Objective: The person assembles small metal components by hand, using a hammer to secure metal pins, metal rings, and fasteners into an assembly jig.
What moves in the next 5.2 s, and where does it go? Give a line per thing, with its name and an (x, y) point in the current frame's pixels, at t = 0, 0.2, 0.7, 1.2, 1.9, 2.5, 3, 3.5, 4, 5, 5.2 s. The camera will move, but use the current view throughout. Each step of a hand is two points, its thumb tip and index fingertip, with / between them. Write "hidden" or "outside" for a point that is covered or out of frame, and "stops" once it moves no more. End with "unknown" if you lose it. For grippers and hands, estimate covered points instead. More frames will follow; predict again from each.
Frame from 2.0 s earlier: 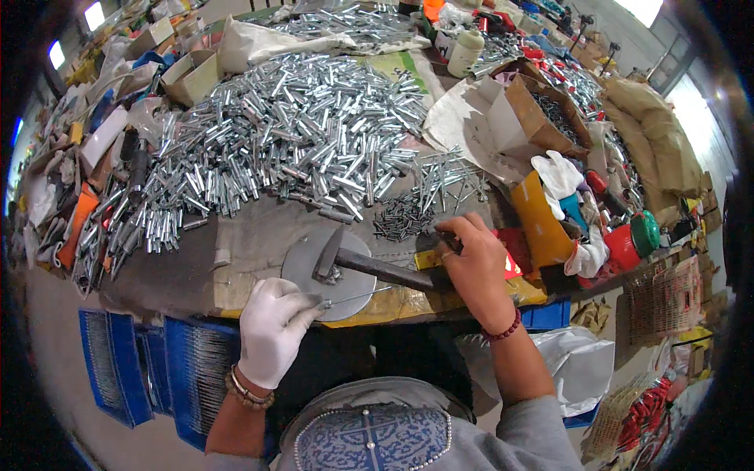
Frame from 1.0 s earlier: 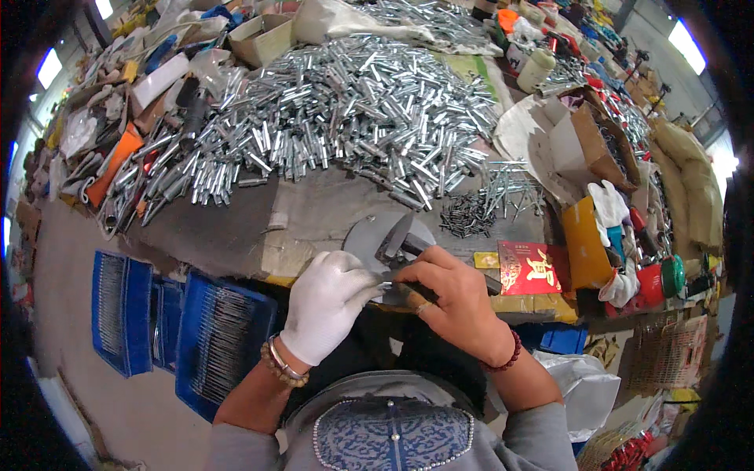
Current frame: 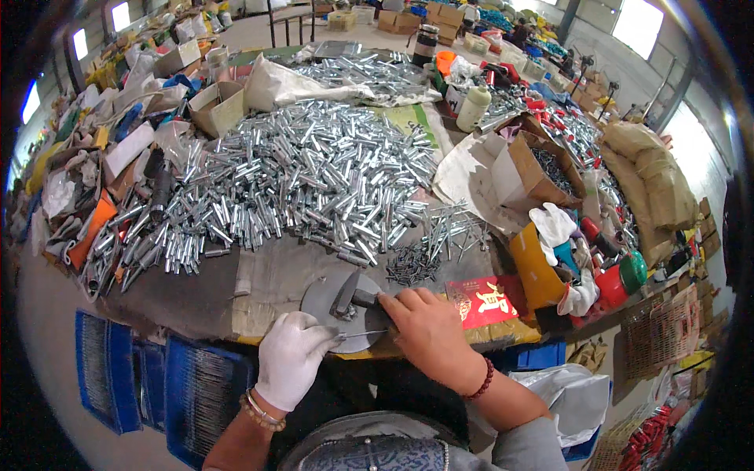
dark steel hammer: (369, 299) (373, 291) (372, 326) (382, 325) (380, 303) (387, 323) (395, 316) (377, 295) stops
thin metal pin: (364, 333) (369, 329) (354, 335) (360, 333) (374, 330) (365, 332) (371, 330) (378, 329) (370, 336) (391, 320) (357, 331)
short silver metal sleeve: (338, 337) (341, 333) (340, 335) (342, 335) (347, 334) (346, 335) (346, 334) (348, 335) (342, 337) (322, 331) (329, 335)
left hand: (331, 343)/(330, 337) (335, 340)/(333, 333) (334, 345)/(329, 337) (329, 343)/(325, 334) (335, 340)/(334, 331) (333, 345)/(329, 336) (332, 343)/(332, 333) (325, 344)/(344, 329) (331, 341)/(334, 330) (312, 333)/(309, 323) (318, 341)/(316, 330)
right hand: (401, 330)/(383, 297) (407, 328)/(390, 290) (414, 355)/(379, 327) (415, 355)/(388, 325) (424, 335)/(389, 294) (419, 354)/(384, 329) (425, 346)/(396, 316) (413, 327)/(394, 310) (399, 346)/(395, 329) (380, 333)/(383, 319) (388, 337)/(386, 323)

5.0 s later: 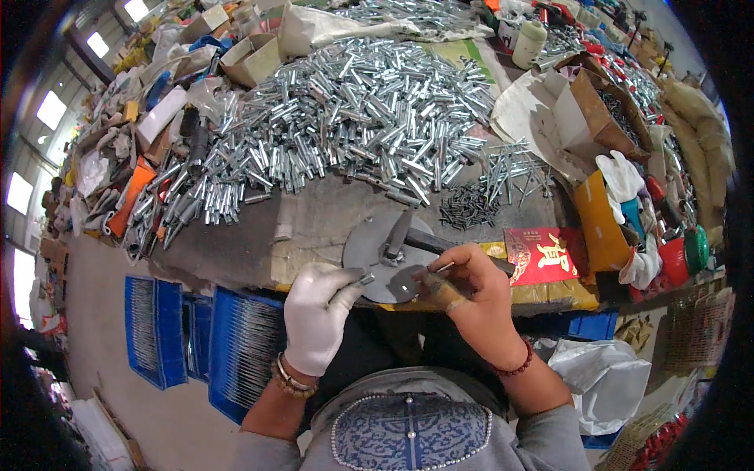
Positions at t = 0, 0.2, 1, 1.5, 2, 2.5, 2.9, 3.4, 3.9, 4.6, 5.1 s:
dark steel hammer: (431, 244) (431, 244) (431, 244) (431, 244) (431, 244) (431, 244) (431, 244) (428, 234) (426, 225) (429, 274) (444, 243)
thin metal pin: (441, 270) (404, 281) (402, 284) (396, 278) (394, 281) (408, 277) (390, 275) (403, 273) (416, 270) (403, 281) (422, 274)
short silver metal sleeve: (365, 280) (373, 284) (376, 285) (376, 283) (381, 283) (386, 280) hidden hidden hidden (384, 284) hidden
left hand: (354, 282)/(351, 271) (361, 290)/(360, 278) (363, 290)/(363, 279) (364, 292)/(364, 279) (370, 290)/(368, 281) (367, 291)/(370, 283) (358, 286)/(363, 279) (381, 270)/(391, 253) (392, 276)/(382, 275) (370, 288)/(373, 281) (388, 274)/(384, 275)
right hand: (428, 285)/(432, 269) (437, 289)/(435, 273) (440, 295)/(428, 281) (431, 283)/(417, 271) (394, 247)/(380, 241) (405, 280)/(368, 244) (398, 278)/(351, 248) (389, 279)/(350, 249) (463, 248)/(449, 219) (458, 310)/(416, 278) (468, 262)/(454, 231)

